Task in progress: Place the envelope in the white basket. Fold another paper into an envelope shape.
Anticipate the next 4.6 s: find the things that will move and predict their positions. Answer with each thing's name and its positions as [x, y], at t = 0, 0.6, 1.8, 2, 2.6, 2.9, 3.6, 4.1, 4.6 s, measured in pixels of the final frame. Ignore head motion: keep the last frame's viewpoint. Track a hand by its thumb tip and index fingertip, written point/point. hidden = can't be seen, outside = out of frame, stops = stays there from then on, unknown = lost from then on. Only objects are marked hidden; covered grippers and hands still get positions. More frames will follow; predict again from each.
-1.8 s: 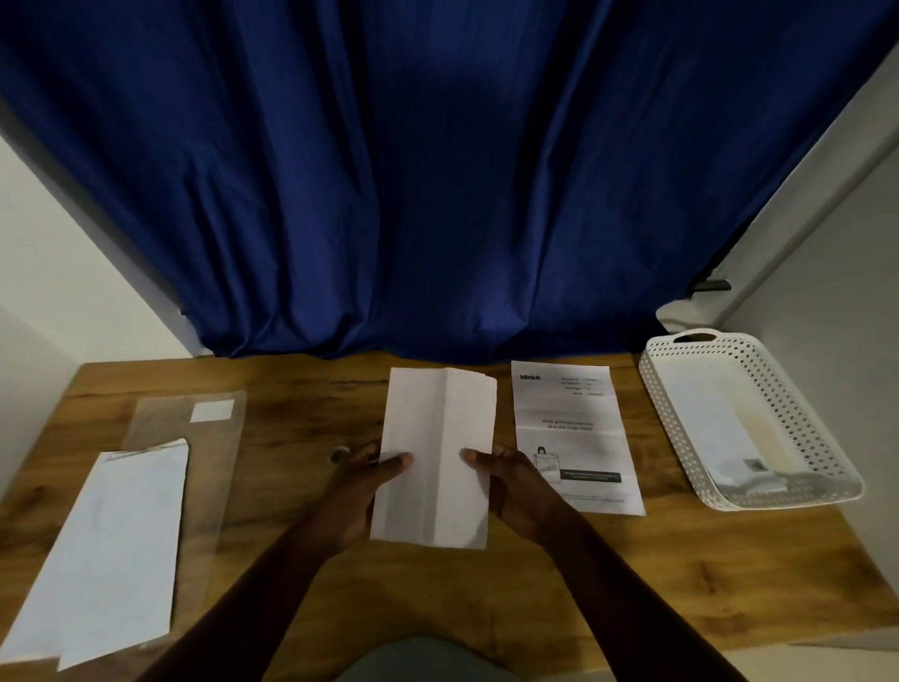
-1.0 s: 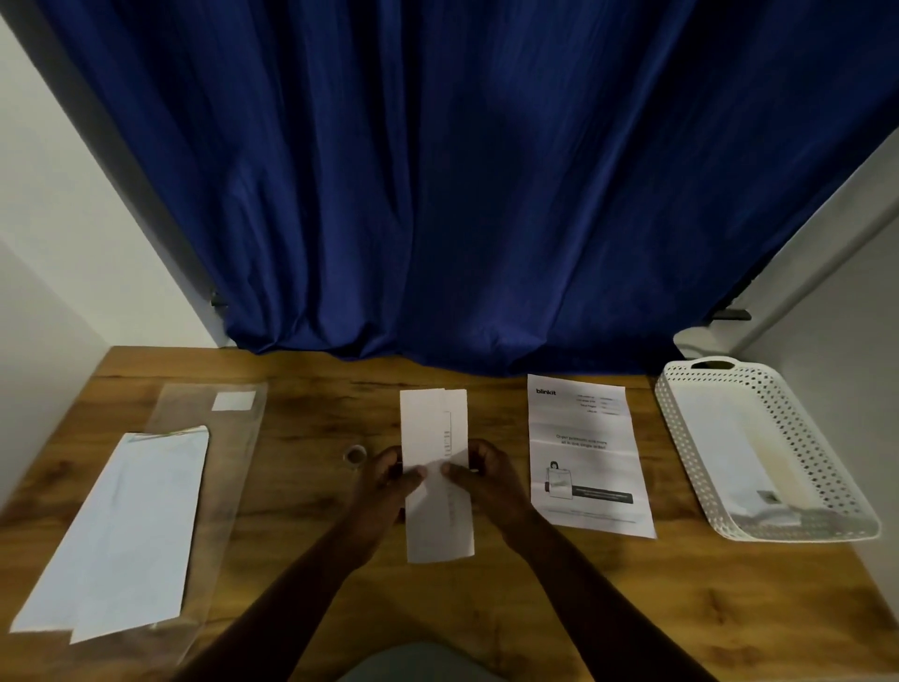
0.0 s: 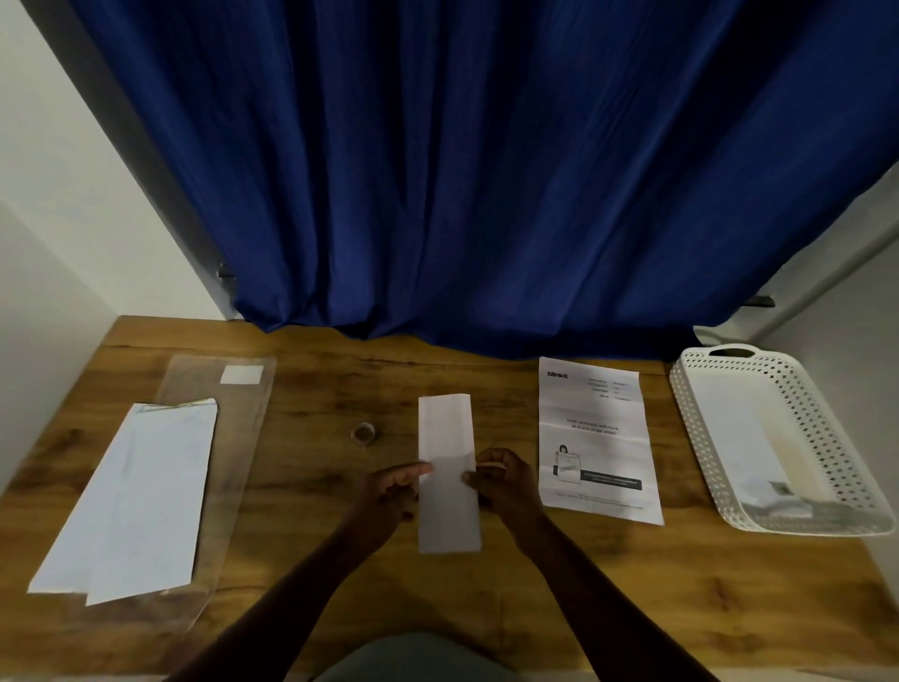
folded white paper: [448, 474] [468, 483] [431, 456] stops
white envelope: [155, 501] [155, 501] [149, 491] [182, 489] [352, 436] [369, 424] [326, 476] [341, 530] [371, 505]
left hand: [413, 485]/[429, 470] [304, 500]/[303, 477] [125, 518]/[128, 522] [153, 509]/[157, 509] [290, 449]/[296, 450] [309, 426]/[302, 419] [266, 535]/[267, 505] [401, 592]/[391, 475] [435, 559]/[420, 439]
right hand: [463, 474]/[476, 462] [485, 484]/[493, 470] [235, 499]/[251, 466] [237, 421]/[272, 366] [427, 383]/[423, 388] [464, 385]/[443, 386] [413, 446]/[408, 446] [423, 524]/[419, 527] [430, 507]/[431, 474]

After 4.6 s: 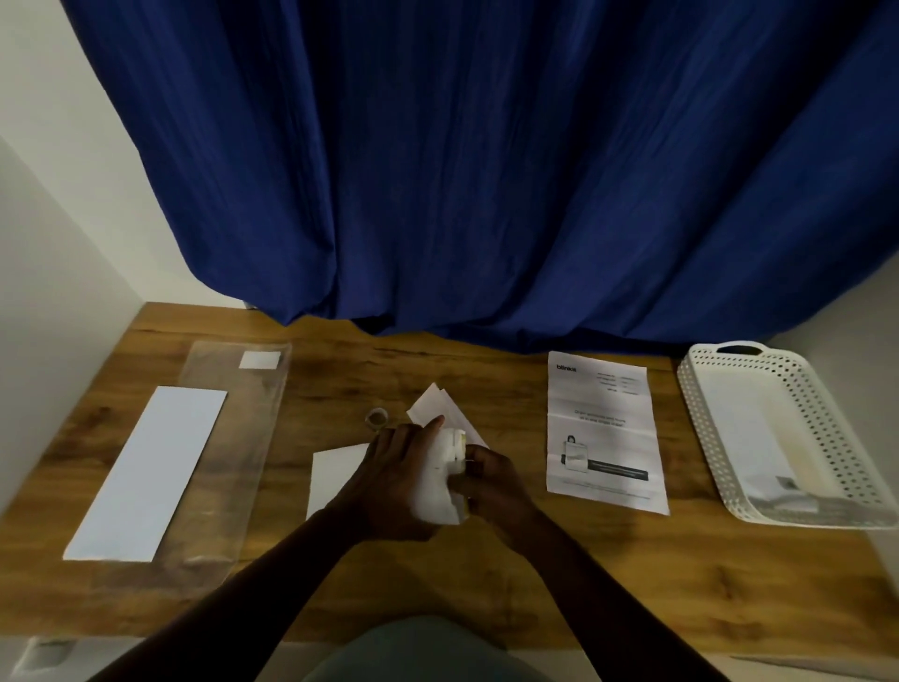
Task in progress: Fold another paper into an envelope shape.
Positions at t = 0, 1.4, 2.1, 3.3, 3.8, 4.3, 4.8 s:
folded white paper: [447, 418] [447, 418] [447, 418] [447, 418] [447, 418] [452, 446] [461, 458]
white envelope: [386, 481] [395, 467] [375, 437] [333, 441] [337, 442] [288, 462] [286, 462]
left hand: [448, 532]/[434, 419] [452, 465]/[411, 429] [419, 450]/[397, 455] [349, 388]/[377, 411] [394, 440]/[336, 416] [335, 434]/[285, 415] [341, 480]/[272, 420]
right hand: [443, 484]/[444, 454] [439, 461]/[437, 451] [418, 441]/[419, 445] [386, 463]/[378, 433] [403, 444]/[396, 443] [441, 457]/[484, 419] [450, 473]/[479, 427]

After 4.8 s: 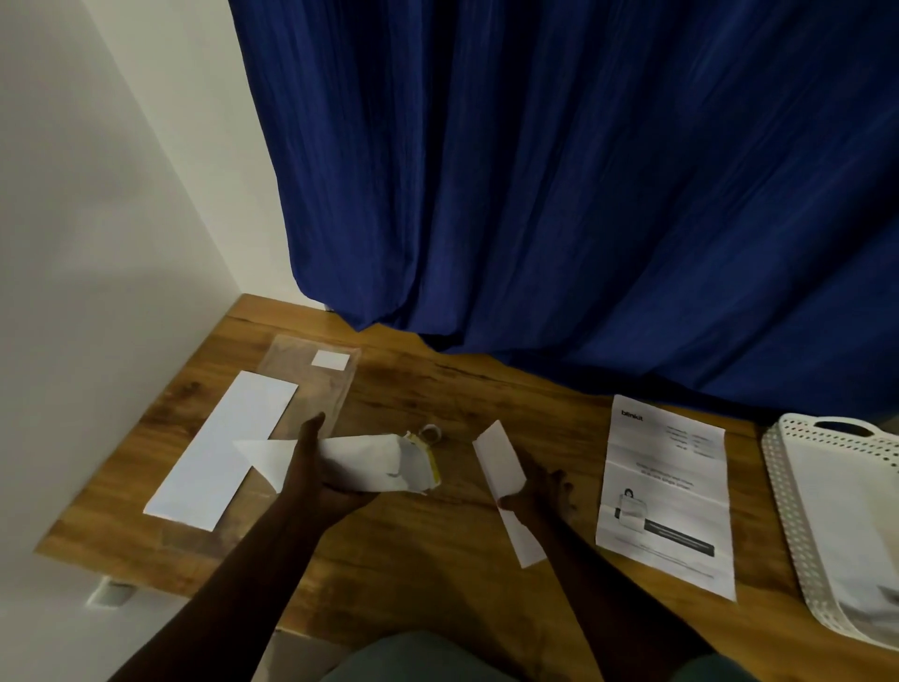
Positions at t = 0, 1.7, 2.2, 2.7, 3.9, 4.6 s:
folded white paper: [508, 491] [525, 521] [509, 488] hidden hidden hidden
white envelope: [344, 464] [401, 441] [384, 436] [435, 434] [543, 482] [569, 454]
left hand: [392, 491]/[336, 420] [445, 424]/[431, 407] [440, 440]/[389, 419] [453, 386]/[439, 414] [536, 391]/[494, 395] [512, 425]/[518, 442]
right hand: [495, 503]/[531, 461] [493, 479]/[494, 460] [523, 495]/[534, 494] [502, 473]/[513, 428] [571, 491]/[564, 483] [616, 509]/[615, 486]

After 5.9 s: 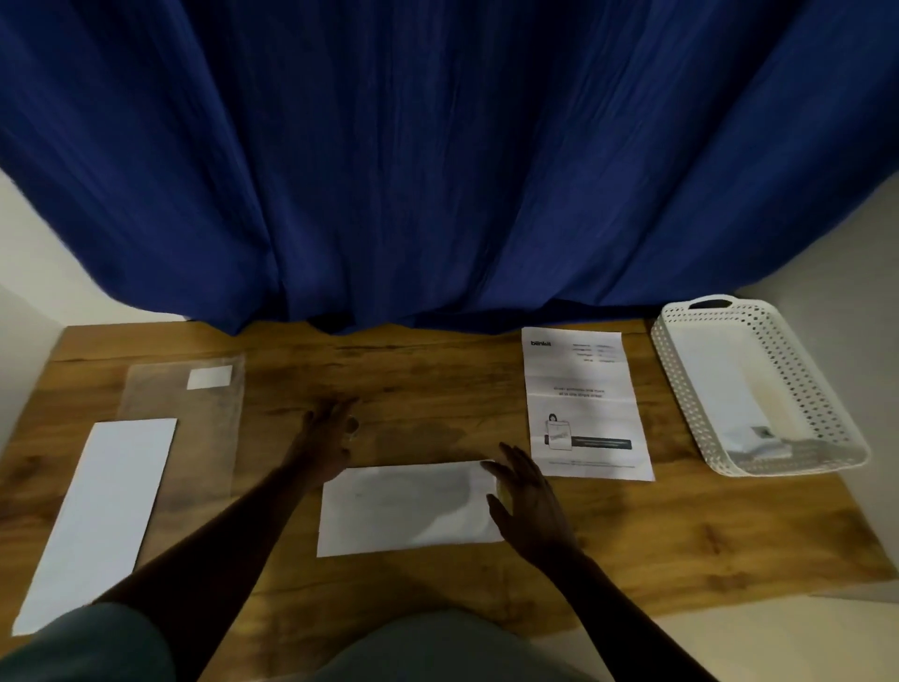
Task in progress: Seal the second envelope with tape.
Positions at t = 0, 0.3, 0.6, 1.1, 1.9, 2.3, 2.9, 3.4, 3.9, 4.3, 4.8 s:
small tape roll: hidden hidden [397, 421] [373, 436] [365, 440] [340, 434] stops
small piece of tape: hidden hidden hidden hidden [447, 423] [482, 472] [488, 483] [470, 482] stops
right hand: [489, 494]/[485, 456] [498, 482]/[501, 451] [456, 435]/[452, 417] [401, 443]/[392, 428] [460, 420]/[457, 422] [487, 469]/[489, 472] [486, 474]/[493, 469] [462, 480]/[468, 467] [465, 477]/[473, 453] [458, 475]/[472, 451] [470, 484]/[477, 455]

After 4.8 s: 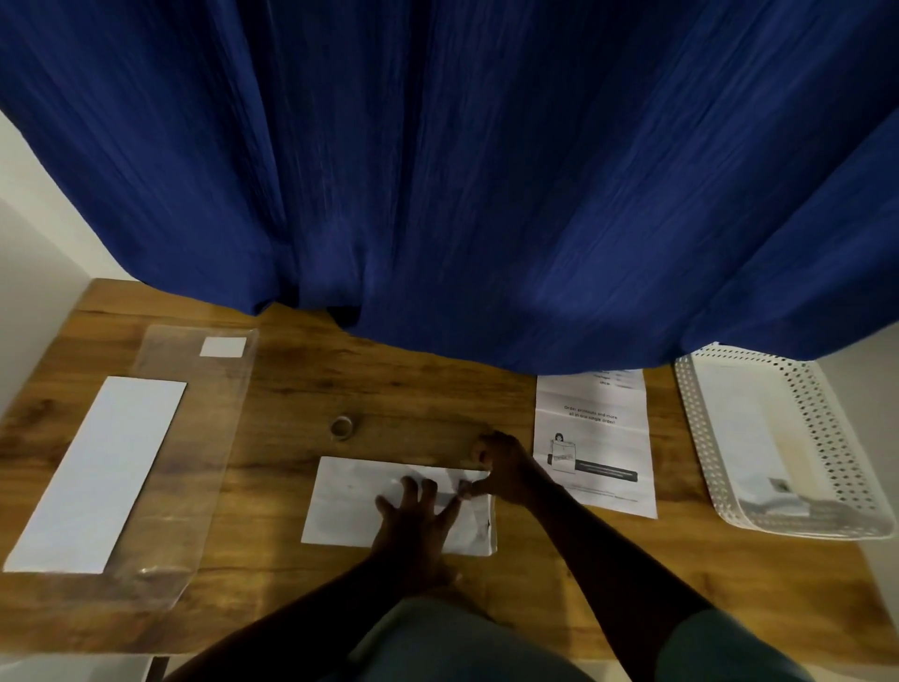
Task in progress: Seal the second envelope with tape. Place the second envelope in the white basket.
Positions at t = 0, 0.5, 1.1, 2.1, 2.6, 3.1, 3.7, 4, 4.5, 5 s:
white envelope: [399, 505] [396, 510] [395, 527] [814, 451] [746, 434] stops
printed paper sheet: [594, 437] [594, 437] [594, 437] [594, 437] [594, 437] [591, 424] [498, 470] [474, 473] [468, 475] [431, 482]
left hand: [461, 571]/[458, 488] [437, 559]/[438, 483] [424, 591]/[420, 514] unknown
right hand: [464, 493]/[475, 464] [452, 502]/[471, 468] [450, 541]/[453, 516] [856, 510]/[852, 505] [789, 480]/[807, 475] [596, 500]/[605, 461] [448, 547]/[461, 502] [473, 494]/[497, 464] [533, 489]/[569, 474] [441, 521]/[457, 484]

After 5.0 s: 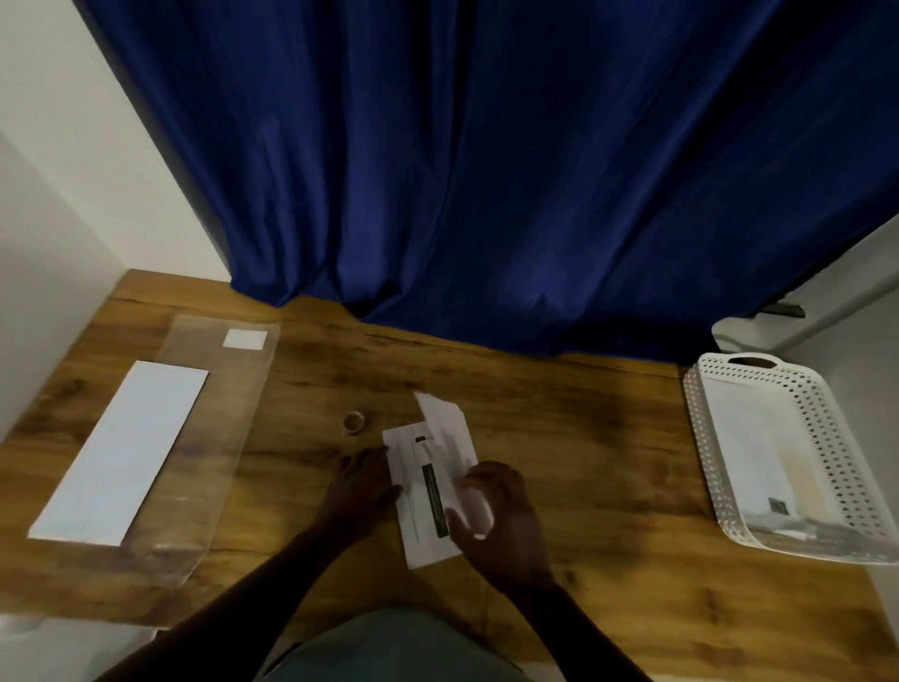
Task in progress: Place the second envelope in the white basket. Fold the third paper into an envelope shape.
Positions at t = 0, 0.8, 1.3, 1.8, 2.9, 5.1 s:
printed paper sheet: [437, 478] [438, 489] [438, 478] [459, 449] [471, 450] [491, 462]
left hand: [401, 486]/[396, 457] [401, 571]/[409, 499] [427, 502]/[403, 464] [430, 446]/[379, 410] [456, 480]/[448, 466] [93, 509]/[31, 489]
right hand: [446, 513]/[463, 479] [440, 479]/[483, 462] [445, 472]/[451, 461] [461, 454]/[463, 426] [494, 413]/[489, 411] unknown

